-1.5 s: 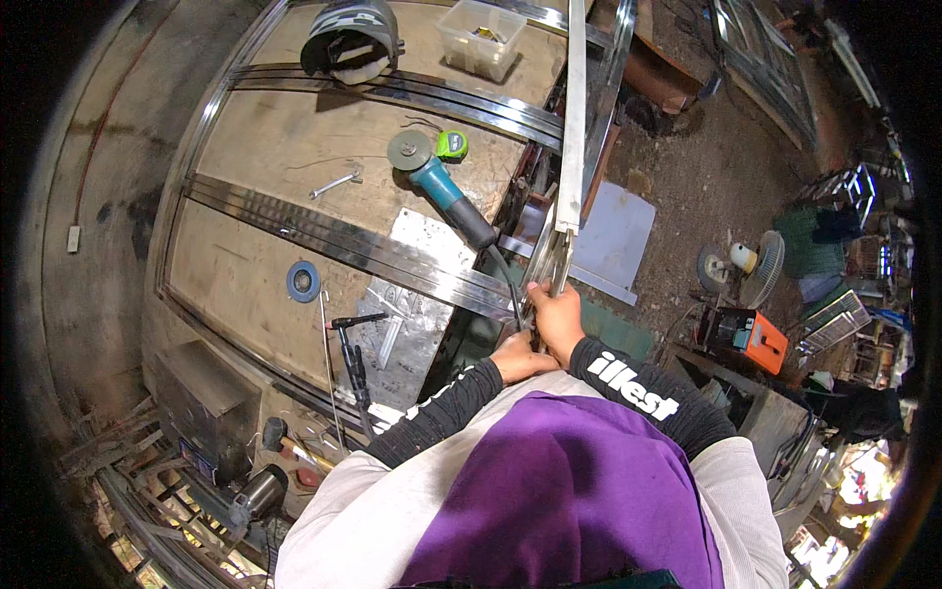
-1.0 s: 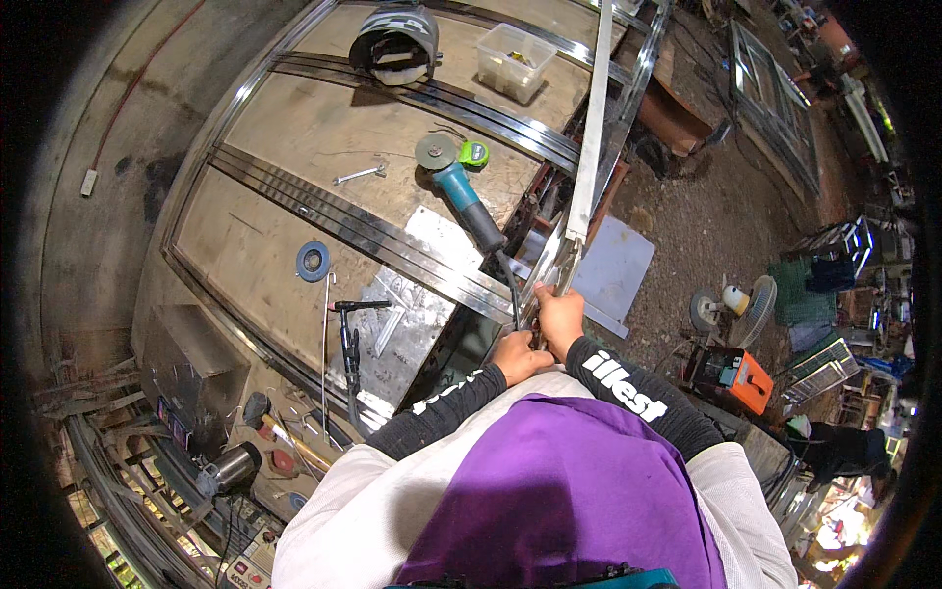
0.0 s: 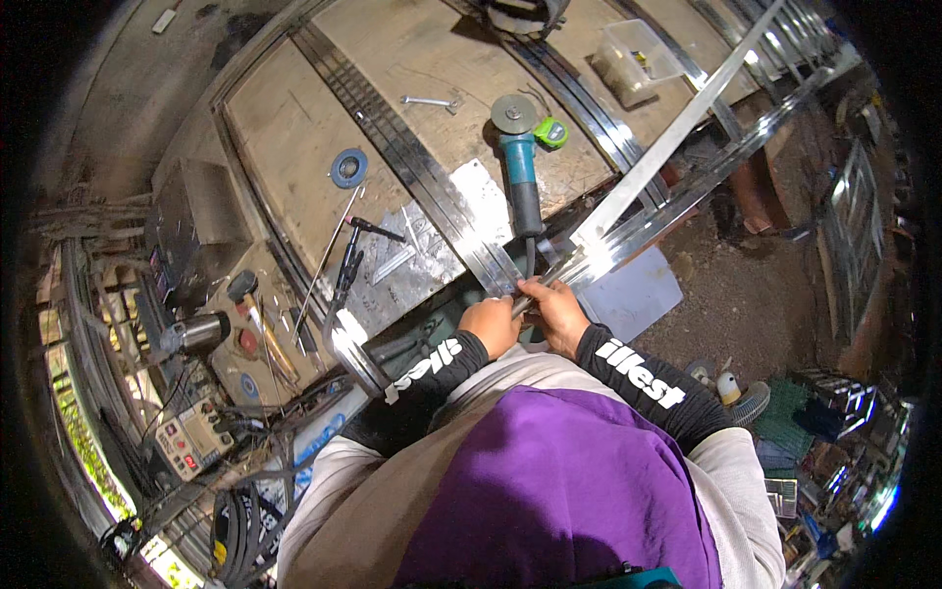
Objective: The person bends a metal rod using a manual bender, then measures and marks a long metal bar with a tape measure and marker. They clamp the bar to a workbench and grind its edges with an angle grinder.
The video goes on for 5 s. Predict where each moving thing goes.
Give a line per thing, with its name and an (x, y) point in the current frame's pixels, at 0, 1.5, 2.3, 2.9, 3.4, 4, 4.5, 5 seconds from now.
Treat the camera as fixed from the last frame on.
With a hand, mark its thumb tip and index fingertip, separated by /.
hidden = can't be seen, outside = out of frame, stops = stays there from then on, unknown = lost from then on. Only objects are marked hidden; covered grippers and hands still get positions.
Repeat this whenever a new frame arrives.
long flat metal bar: (680, 130) (751, 158) (707, 171) (722, 202) (727, 207) stops
metal locking pliers: (545, 283) (613, 353) (585, 334) (580, 293) (596, 272) (602, 273) stops
left hand: (522, 318)/(508, 309) (573, 390)/(562, 404) (616, 235)/(618, 252) (665, 273)/(659, 269) stops
right hand: (524, 281)/(526, 286) (586, 351)/(590, 365) (564, 329)/(564, 334) (573, 271)/(577, 269) (585, 237)/(589, 254) (594, 237)/(597, 250) (603, 234)/(599, 246) (604, 235)/(603, 245)

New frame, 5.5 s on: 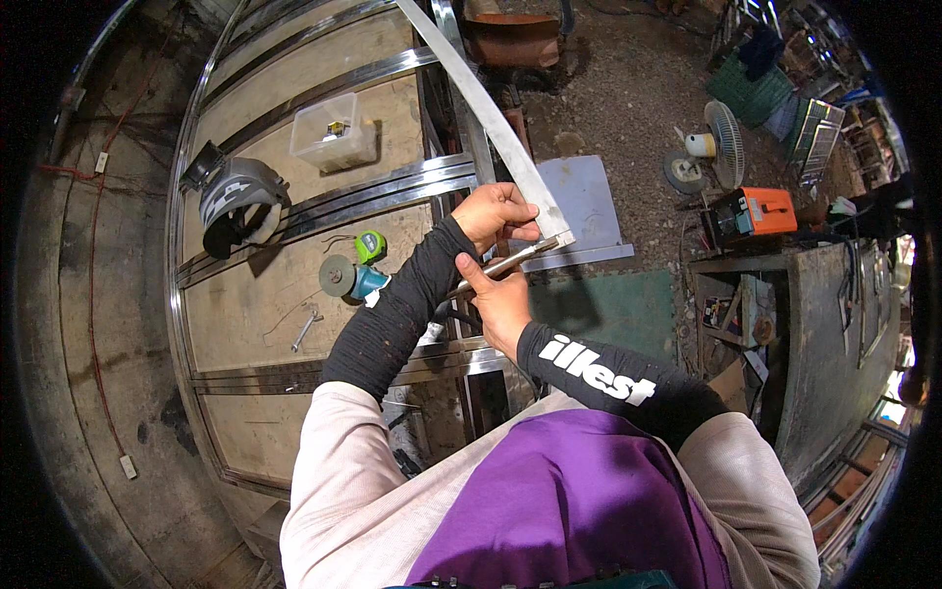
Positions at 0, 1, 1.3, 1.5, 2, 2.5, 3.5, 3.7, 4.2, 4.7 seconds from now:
long flat metal bar: (489, 115) (490, 116) (488, 117) (486, 119) (480, 122) (477, 125) (483, 128) (463, 143) (430, 170) (375, 96)
metal locking pliers: (502, 267) (505, 266) (504, 269) (498, 273) (493, 276) (492, 278) (499, 281) (483, 288) (460, 297) (457, 299)
left hand: (535, 208)/(525, 209) (535, 206)/(526, 208) (533, 209)/(526, 210) (526, 207)/(525, 214) (465, 293)/(479, 267) (470, 321)/(454, 299) (489, 320)/(470, 291) (473, 311)/(460, 288) (450, 314)/(444, 298) (443, 315)/(419, 296)
right hand: (462, 257)/(480, 256) (467, 255)/(490, 261) (465, 256)/(484, 256) (468, 257)/(482, 258) (461, 264)/(472, 269) (466, 262)/(471, 275) (479, 266)/(481, 278) (465, 273)/(466, 286) (448, 304)/(456, 321) (413, 267)/(424, 260)

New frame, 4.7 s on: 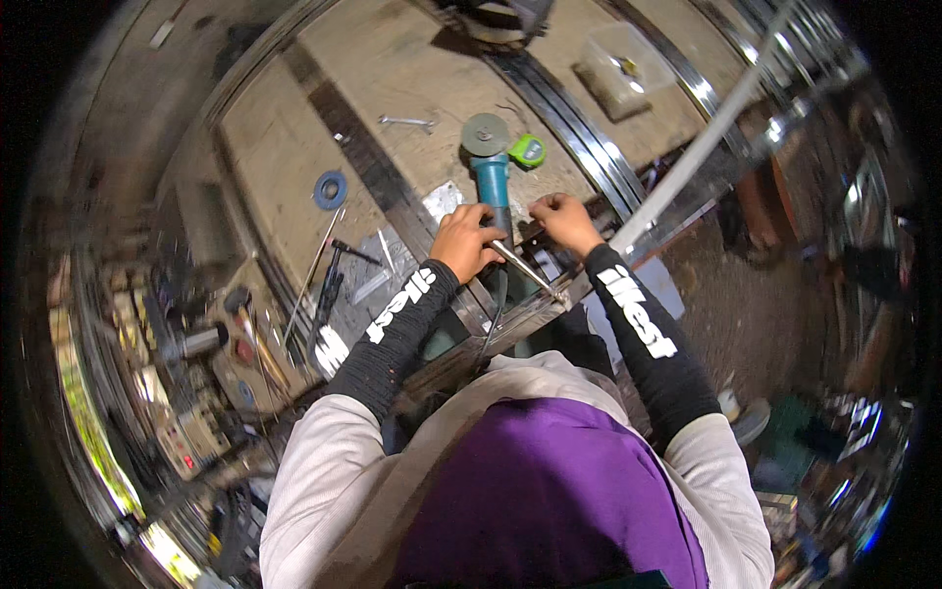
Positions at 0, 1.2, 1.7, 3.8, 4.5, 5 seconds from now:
long flat metal bar: (706, 140) (610, 147) stops
metal locking pliers: (518, 264) hidden (515, 253) (481, 229) (486, 217) (493, 212)
teal angle grinder: (490, 177) (409, 241) (659, 259) (597, 290) stops
left hand: (497, 258)/(504, 227) (554, 278)/(535, 253) (494, 272)/(489, 268) (427, 165)/(438, 173) (425, 153)/(444, 169) (424, 149)/(439, 167)
right hand: (528, 206)/(537, 211) (418, 274)/(407, 242) (643, 294)/(630, 264) (583, 263)/(589, 278) (576, 267)/(586, 276) (572, 261)/(585, 277)

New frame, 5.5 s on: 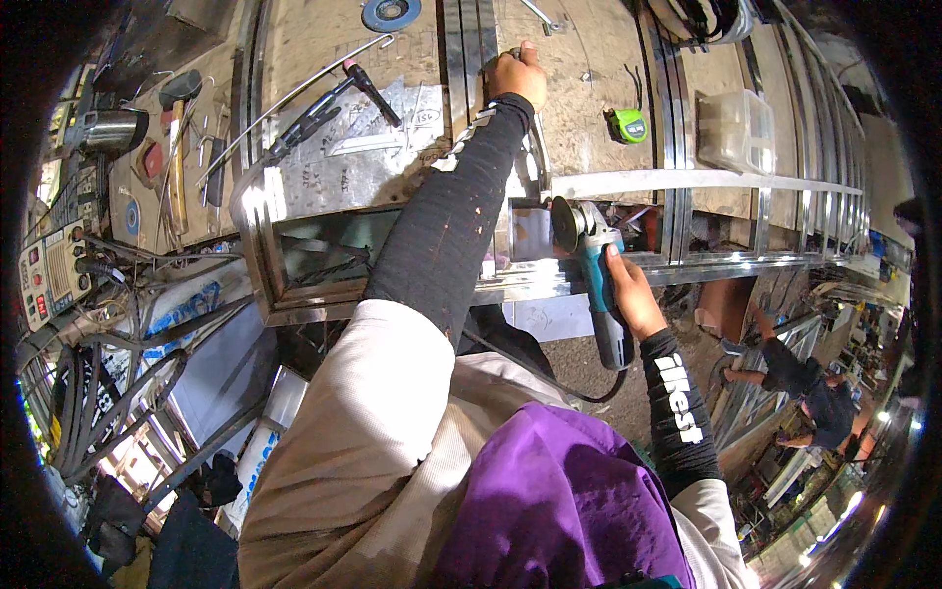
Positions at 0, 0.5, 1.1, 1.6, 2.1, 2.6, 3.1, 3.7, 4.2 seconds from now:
teal angle grinder: (599, 275) (603, 268) (604, 264) (605, 259) (604, 252) (601, 261) (602, 251) (601, 265) (600, 267)
right hand: (611, 249)/(600, 266) (615, 244)/(598, 260) (616, 240)/(600, 252) (616, 233)/(600, 247) (618, 226)/(601, 239) (615, 236)/(597, 256) (615, 223)/(599, 244) (613, 239)/(599, 260) (613, 243)/(601, 259)

